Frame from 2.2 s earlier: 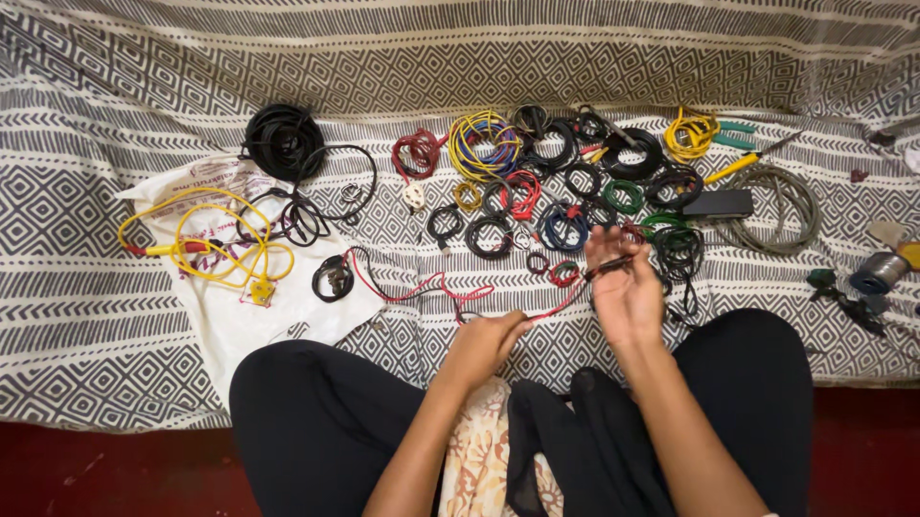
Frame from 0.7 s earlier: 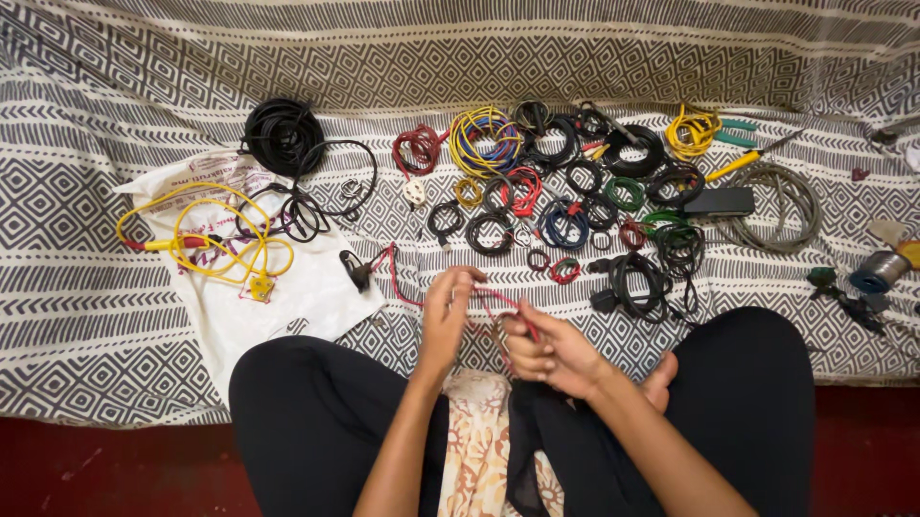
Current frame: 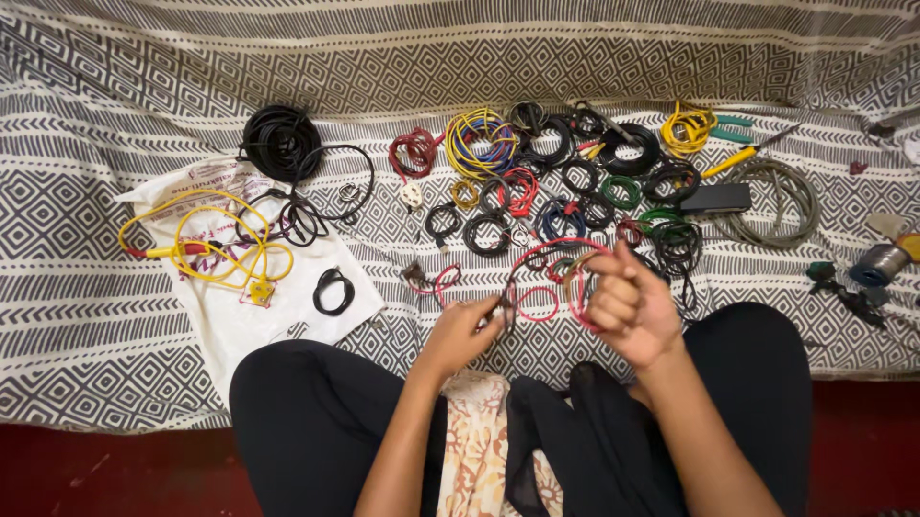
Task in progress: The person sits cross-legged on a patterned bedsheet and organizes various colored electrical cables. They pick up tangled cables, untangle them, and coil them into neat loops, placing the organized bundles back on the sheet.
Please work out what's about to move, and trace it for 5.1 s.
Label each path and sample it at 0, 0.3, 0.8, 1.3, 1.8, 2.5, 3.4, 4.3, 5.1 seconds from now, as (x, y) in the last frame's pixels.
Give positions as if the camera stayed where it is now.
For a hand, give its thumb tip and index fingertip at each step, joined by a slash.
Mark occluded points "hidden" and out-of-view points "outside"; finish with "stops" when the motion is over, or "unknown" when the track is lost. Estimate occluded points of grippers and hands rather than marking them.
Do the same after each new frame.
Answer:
red and black cable: (553, 273) (668, 244) (621, 254) (596, 286) (530, 283) (520, 324) (569, 273) (489, 336) (472, 336)
left hand: (503, 310)/(500, 310) (481, 338)/(457, 333) (444, 336)/(445, 325) (450, 337)/(444, 328) (397, 291)/(390, 286) (420, 281)/(419, 274) (494, 315)/(487, 313) (461, 296)/(488, 316) (455, 286)/(461, 319)
right hand: (626, 243)/(635, 274) (731, 222)/(737, 240) (723, 228)/(727, 248) (674, 234)/(650, 241) (519, 294)/(532, 307) (562, 292)/(556, 315) (608, 246)/(604, 259) (491, 320)/(485, 340) (496, 328)/(488, 311)

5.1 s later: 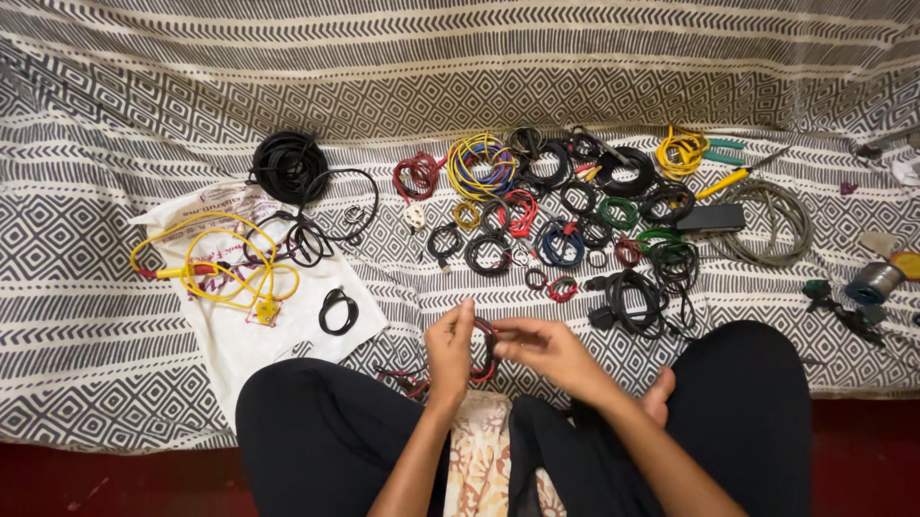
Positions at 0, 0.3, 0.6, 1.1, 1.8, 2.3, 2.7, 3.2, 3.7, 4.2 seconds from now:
red and black cable: (482, 353) (480, 348) (435, 320) (400, 287) (382, 311) (478, 350) (490, 366) (504, 374) (504, 366) (500, 354)
left hand: (464, 303)/(470, 336) (463, 304)/(468, 334) (390, 285)/(417, 315) (346, 255)/(400, 275) (330, 276)/(359, 304) (482, 299)/(472, 329) (460, 318)/(474, 354) (493, 328)/(505, 355) (477, 326)/(488, 359) (480, 326)/(489, 329)
right hand: (505, 345)/(496, 328) (488, 346)/(487, 326) (482, 354)/(480, 315) (495, 317)/(486, 310) (488, 366)/(493, 359) (538, 340)/(528, 323) (525, 331)/(522, 312) (506, 340)/(499, 316) (520, 332)/(506, 334) (511, 331)/(501, 328)

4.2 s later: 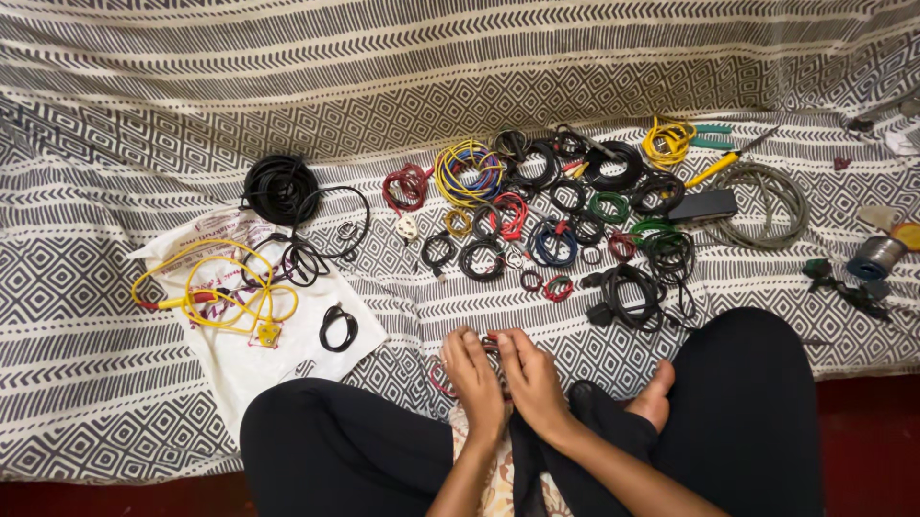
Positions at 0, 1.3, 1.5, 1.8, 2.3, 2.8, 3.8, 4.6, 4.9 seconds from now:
red and black cable: (492, 362) (411, 325) (404, 325) (429, 327) (488, 339) (494, 345) (390, 326) (495, 338) (494, 353)
left hand: (468, 336)/(479, 338) (373, 326)/(398, 328) (361, 329)/(391, 333) (395, 315)/(419, 318) (478, 319)/(480, 322) (490, 319)/(486, 325) (350, 338)/(381, 339) (466, 319)/(483, 341) (494, 332)/(503, 336)
right hand: (501, 338)/(492, 336) (475, 366)/(468, 343) (443, 410)/(437, 379) (467, 354)/(469, 330) (498, 332)/(492, 292) (507, 329)/(495, 303) (465, 383)/(436, 384) (526, 312)/(531, 285) (525, 343)/(500, 304)

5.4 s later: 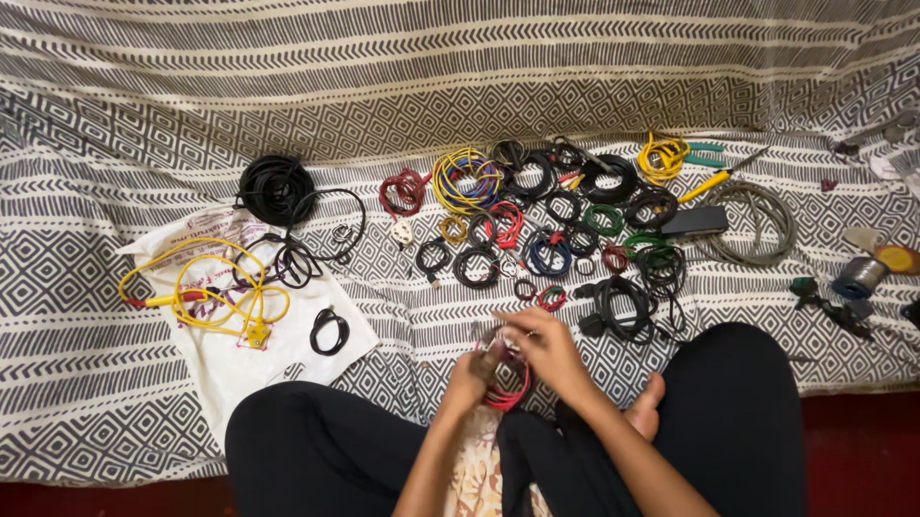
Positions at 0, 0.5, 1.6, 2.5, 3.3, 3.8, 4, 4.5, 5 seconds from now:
red and black cable: (503, 373) (515, 360) (493, 361) (483, 351) (479, 351) (528, 386) (526, 389) (512, 375) (492, 362)
left hand: (498, 343)/(497, 369) (493, 328)/(498, 343) (475, 324)/(478, 338) (455, 324)/(474, 337) (460, 323)/(464, 333) (528, 362)/(523, 360) (521, 362)/(525, 358) (501, 345)/(501, 363) (482, 333)/(485, 340)
right hand: (513, 331)/(499, 314) (534, 335)/(524, 331) (510, 365)/(503, 367) (509, 371)/(489, 319) (506, 356)/(499, 335) (528, 315)/(520, 322) (515, 337)/(506, 345) (518, 323)/(513, 311) (495, 363)/(483, 325)

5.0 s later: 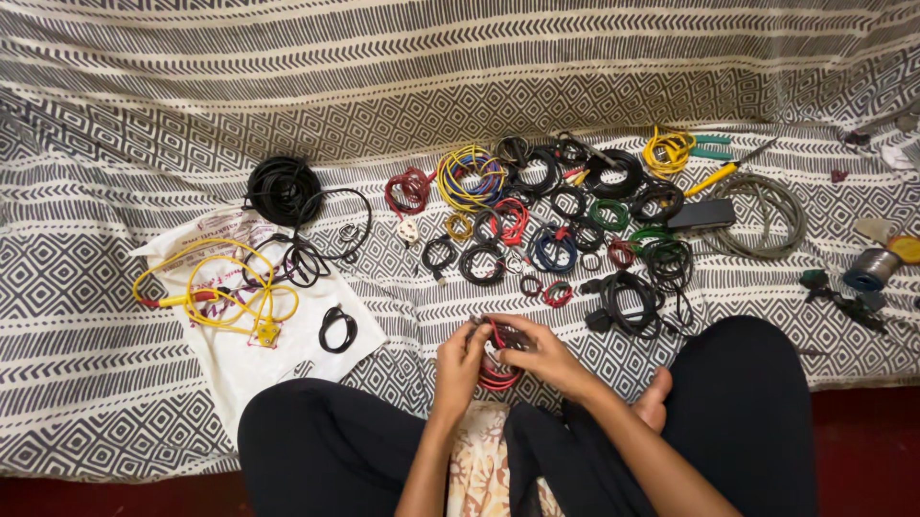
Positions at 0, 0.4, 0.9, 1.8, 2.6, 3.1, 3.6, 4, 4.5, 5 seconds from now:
red and black cable: (497, 356) (491, 353) (498, 351) (498, 348) (495, 344) (509, 355) (486, 355) (488, 362) (480, 357) (476, 361)
left hand: (487, 327)/(491, 334) (479, 323)/(476, 337) (486, 323)/(482, 319) (491, 333)/(481, 323) (471, 319)/(480, 311) (484, 320)/(501, 324) (457, 315)/(481, 321) (466, 317)/(482, 332) (441, 311)/(455, 340) (442, 322)/(464, 334)
right hand: (500, 357)/(488, 319) (489, 355)/(477, 331) (497, 353)/(488, 329) (500, 343)/(503, 312) (519, 311)/(520, 308) (542, 299)/(535, 293) (508, 350)/(493, 320) (495, 348)/(492, 336) (509, 384)/(499, 367) (493, 385)/(490, 378)

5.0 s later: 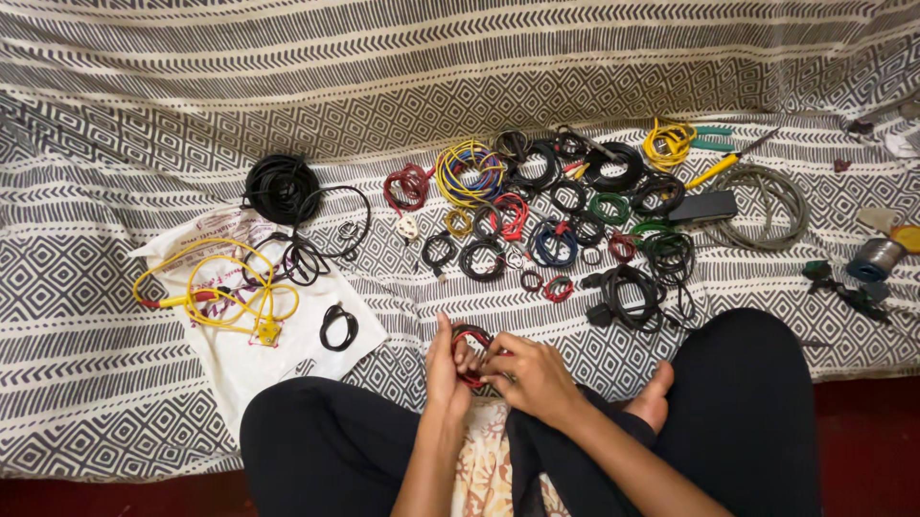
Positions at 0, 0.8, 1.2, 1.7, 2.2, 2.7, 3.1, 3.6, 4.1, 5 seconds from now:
red and black cable: (473, 356) (477, 359) (493, 364) (491, 367) (451, 341) (474, 346) (473, 349) (470, 353) (465, 350) (485, 360)
left hand: (438, 317)/(461, 329) (451, 318)/(460, 335) (466, 316)/(479, 334) (470, 324)/(477, 344) (413, 309)/(428, 335) (432, 311)/(443, 339) (436, 312)/(449, 334) (433, 314)/(451, 334) (421, 316)/(444, 337) (453, 316)/(466, 334)
right hand: (491, 380)/(487, 372) (483, 351)/(481, 341) (492, 347)/(499, 320) (488, 346)/(492, 334) (508, 358)/(499, 339) (504, 348)/(494, 335) (502, 354)/(492, 341) (497, 362)/(492, 345) (500, 356)/(485, 335) (500, 337)/(487, 326)

